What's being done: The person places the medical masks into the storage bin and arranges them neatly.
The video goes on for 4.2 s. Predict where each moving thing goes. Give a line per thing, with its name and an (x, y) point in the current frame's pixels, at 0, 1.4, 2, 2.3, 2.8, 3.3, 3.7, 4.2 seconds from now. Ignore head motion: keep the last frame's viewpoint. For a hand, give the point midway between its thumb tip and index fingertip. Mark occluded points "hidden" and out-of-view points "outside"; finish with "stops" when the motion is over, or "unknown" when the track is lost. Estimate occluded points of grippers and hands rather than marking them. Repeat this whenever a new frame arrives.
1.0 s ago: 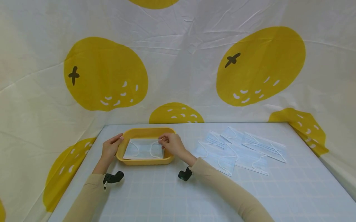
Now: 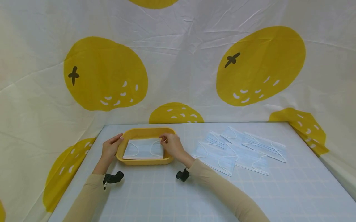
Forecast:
right hand: (159, 141) (178, 141) (189, 143) (194, 144) (206, 146) (217, 148) (226, 149) (233, 152)

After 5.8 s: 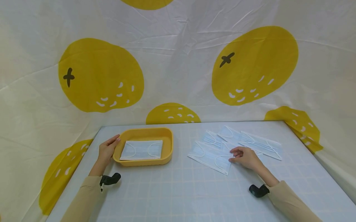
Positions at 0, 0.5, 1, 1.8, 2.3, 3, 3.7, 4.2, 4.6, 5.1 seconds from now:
light blue medical mask: (210, 157) (210, 157) (211, 156) (210, 156) (211, 154) (209, 149) (201, 144) (194, 144) (194, 143) (195, 139)
right hand: (231, 158) (231, 160) (231, 158) (229, 154) (230, 153) (230, 148) (224, 140) (218, 138) (219, 136) (220, 134)

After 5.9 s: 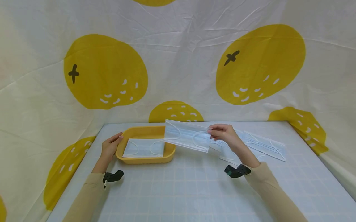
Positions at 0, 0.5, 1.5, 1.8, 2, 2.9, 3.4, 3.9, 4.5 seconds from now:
light blue medical mask: (187, 136) (180, 135) (163, 135) (158, 137) (155, 138) (147, 143) (146, 143) (144, 144) (142, 144)
right hand: (209, 130) (201, 129) (182, 128) (177, 130) (173, 130) (163, 134) (161, 136) (158, 136) (155, 136)

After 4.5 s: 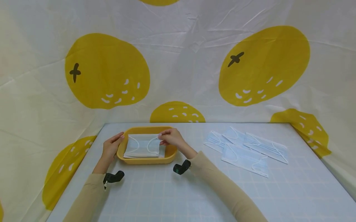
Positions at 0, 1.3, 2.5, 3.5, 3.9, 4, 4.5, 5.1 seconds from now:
right hand: (157, 137) (161, 138) (171, 136) (200, 144) (208, 148) (210, 149) (223, 152) (237, 152)

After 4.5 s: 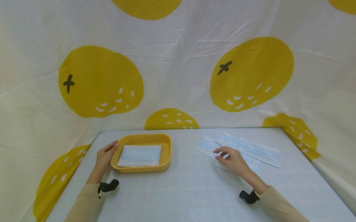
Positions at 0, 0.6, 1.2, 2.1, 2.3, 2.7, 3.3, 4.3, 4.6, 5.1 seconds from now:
light blue medical mask: (249, 166) (249, 166) (249, 166) (249, 166) (249, 166) (249, 166) (249, 166) (239, 163) stops
right hand: (215, 157) (229, 157) (240, 160) (253, 162) (255, 163) (258, 164) (257, 163) (258, 164) (258, 163) (259, 161)

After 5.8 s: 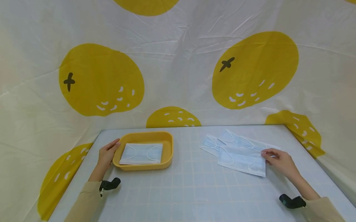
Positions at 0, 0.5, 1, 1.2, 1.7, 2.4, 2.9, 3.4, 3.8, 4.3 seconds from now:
light blue medical mask: (242, 161) (240, 157) (235, 154) (231, 153) (221, 148) (207, 143) (202, 142) (192, 140) (184, 141) (175, 143)
right hand: (263, 155) (264, 151) (258, 148) (255, 147) (244, 140) (229, 136) (222, 134) (214, 132) (204, 134) (195, 135)

